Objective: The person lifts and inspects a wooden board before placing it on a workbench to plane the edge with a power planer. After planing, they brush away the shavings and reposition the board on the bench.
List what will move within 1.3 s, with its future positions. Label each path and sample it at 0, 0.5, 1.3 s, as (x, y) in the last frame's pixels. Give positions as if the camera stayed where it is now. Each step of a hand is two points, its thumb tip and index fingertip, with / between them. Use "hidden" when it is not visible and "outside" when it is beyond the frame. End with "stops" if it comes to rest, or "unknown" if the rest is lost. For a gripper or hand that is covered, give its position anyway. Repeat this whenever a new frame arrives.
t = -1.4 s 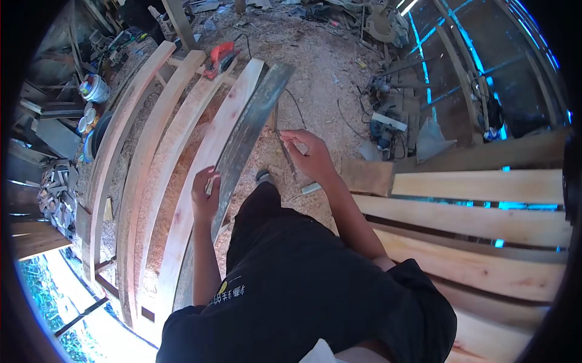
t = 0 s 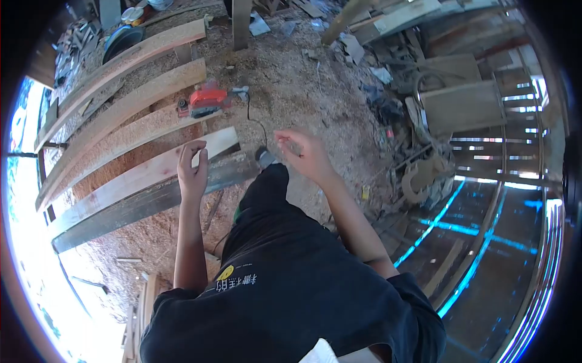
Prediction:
left hand: (202, 150)/(203, 148) (190, 106)/(197, 105) (211, 133)/(215, 131)
right hand: (281, 145)/(278, 134) (245, 78)/(238, 72) (200, 102)/(197, 96)

